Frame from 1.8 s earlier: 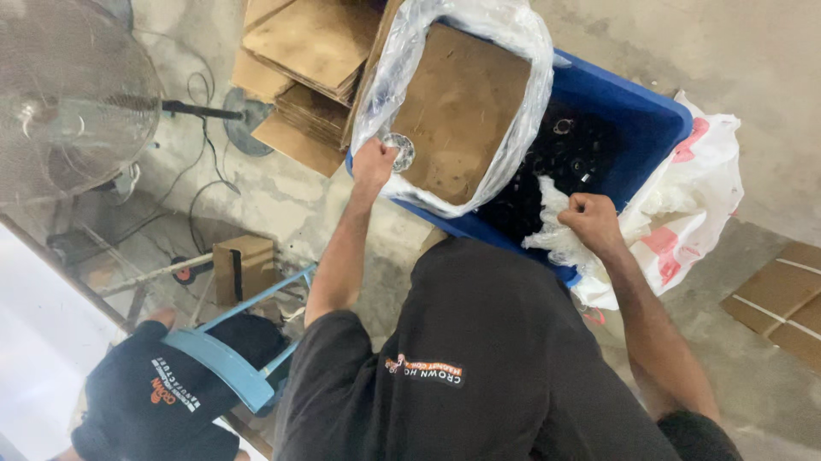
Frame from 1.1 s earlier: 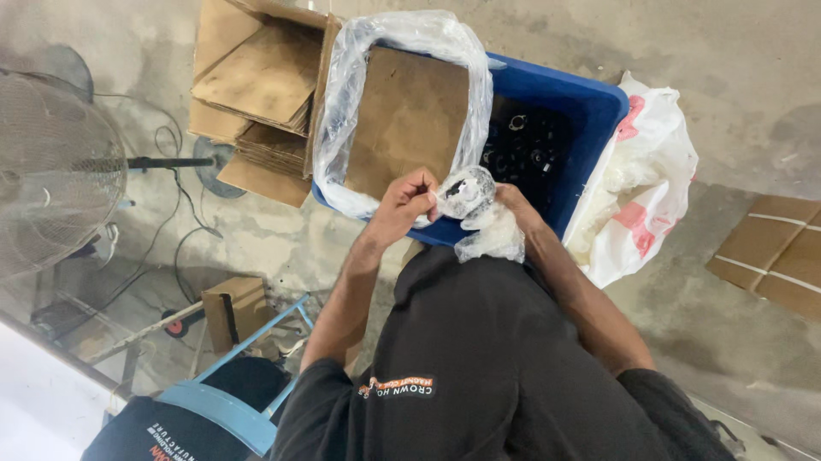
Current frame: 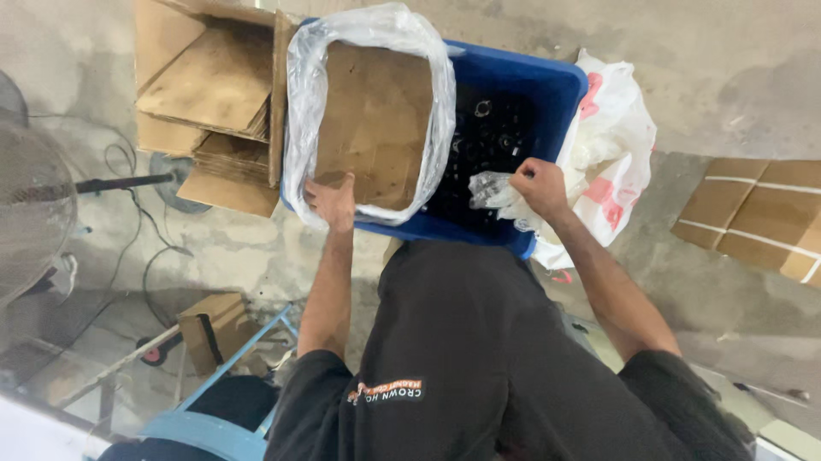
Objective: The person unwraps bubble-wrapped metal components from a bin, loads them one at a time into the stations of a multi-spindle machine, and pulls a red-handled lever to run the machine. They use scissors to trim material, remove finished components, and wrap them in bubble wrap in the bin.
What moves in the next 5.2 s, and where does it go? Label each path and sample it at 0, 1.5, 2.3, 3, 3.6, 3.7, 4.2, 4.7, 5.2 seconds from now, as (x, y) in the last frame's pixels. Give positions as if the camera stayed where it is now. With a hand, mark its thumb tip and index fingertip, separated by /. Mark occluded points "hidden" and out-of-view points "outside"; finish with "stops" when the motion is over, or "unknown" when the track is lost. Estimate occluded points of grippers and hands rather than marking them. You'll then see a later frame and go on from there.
flat cardboard sheet: (372, 125) (112, 112) (202, 73) stops
round plastic-wrapped component: hidden (416, 70) (426, 74) (412, 85) (464, 178) hidden hidden hidden hidden
round plastic-wrapped component: hidden (374, 64) (374, 64) (374, 64) (374, 64) (374, 64) (378, 64) (371, 65) (445, 127)
bunch of clear plastic wrappers: hidden hidden hidden hidden hidden (476, 186) (501, 201) (503, 211) (477, 196)
left hand: (353, 170)/(298, 173) outside (418, 83)/(418, 84) (419, 82)/(414, 81) (460, 195)/(457, 195) (441, 191)/(438, 190) (378, 66)/(380, 58) (380, 48)/(375, 60) (412, 131)/(415, 132)
right hand: (502, 187)/(508, 186) (529, 202)/(536, 200) (580, 165)/(574, 163) (486, 159)/(479, 152) (488, 166)/(487, 171) (489, 172)/(491, 175) (487, 176)/(491, 176) (481, 171)/(488, 143) (467, 136)/(458, 140)

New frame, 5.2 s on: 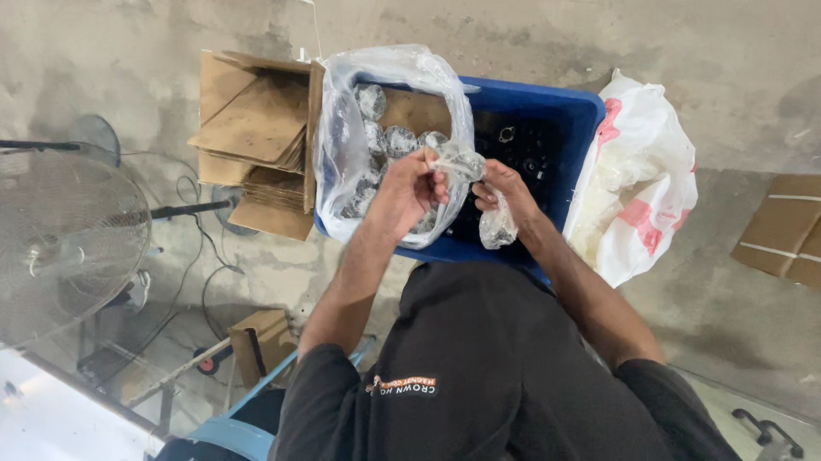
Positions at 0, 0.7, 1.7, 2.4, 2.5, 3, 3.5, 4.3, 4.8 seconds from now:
round plastic-wrapped component: (369, 100) (369, 100) (458, 187) hidden hidden hidden hidden hidden hidden
bunch of clear plastic wrappers: (496, 225) (537, 244) (464, 229) (506, 236) (521, 214) hidden hidden hidden hidden
left hand: (428, 168)/(431, 169) (379, 95)/(372, 99) (443, 179)/(446, 187) (488, 223)/(488, 204) (513, 225)/(511, 197) (494, 245)/(486, 235) (522, 235)/(496, 229) (477, 230)/(478, 201) (488, 200)/(483, 175)
right hand: (485, 169)/(477, 172) (526, 214)/(526, 220) (468, 177)/(453, 181) (511, 205)/(512, 215) (530, 177)/(530, 188) (597, 232)/(620, 218) (550, 248)/(547, 222) (576, 202)/(576, 195) (508, 202)/(500, 180)

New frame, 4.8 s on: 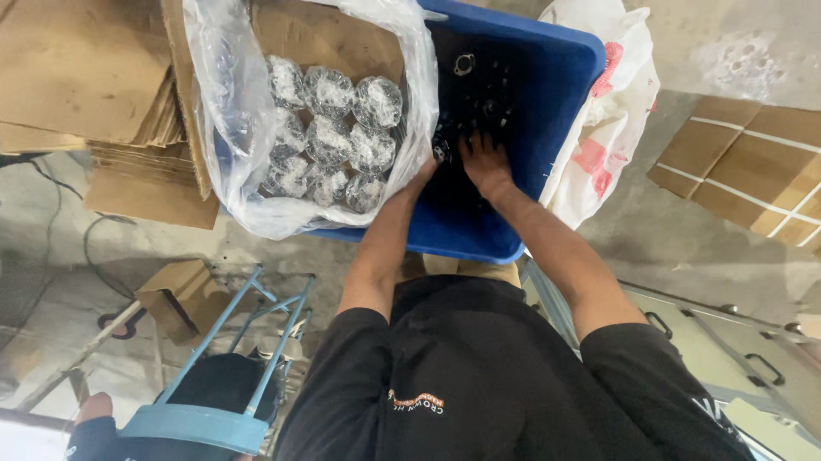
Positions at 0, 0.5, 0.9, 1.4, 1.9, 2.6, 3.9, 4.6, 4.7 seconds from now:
stack of black ring components: (440, 154) (438, 181) (441, 189) (445, 198) (441, 196) (518, 344) (543, 431) stops
stack of black ring components: hidden hidden hidden hidden (515, 216) (468, 412) outside outside outside
left hand: (440, 144)/(433, 113) (436, 174)/(440, 146) (438, 182)/(443, 174) (441, 193)/(443, 175) (446, 168)/(457, 175) (528, 342)/(521, 333) (503, 458)/(530, 452) outside outside
right hand: (464, 150)/(455, 122) (470, 163)/(462, 132) (458, 155)/(454, 130) (469, 165)/(455, 141) (504, 230)/(537, 211) (475, 414)/(469, 408) outside/(515, 459) outside outside

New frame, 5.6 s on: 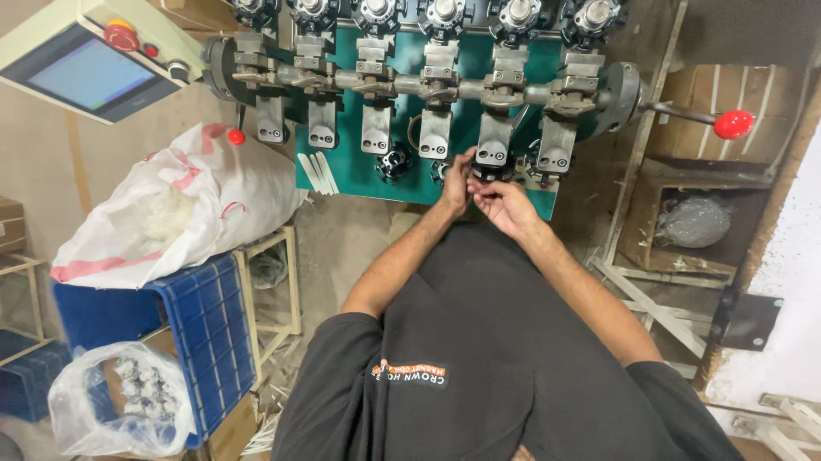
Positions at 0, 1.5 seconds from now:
black ring component: (440, 172) (460, 166)
left hand: (469, 140)/(493, 134) (471, 174)/(467, 143)
right hand: (483, 182)/(472, 176) (497, 193)/(489, 197)

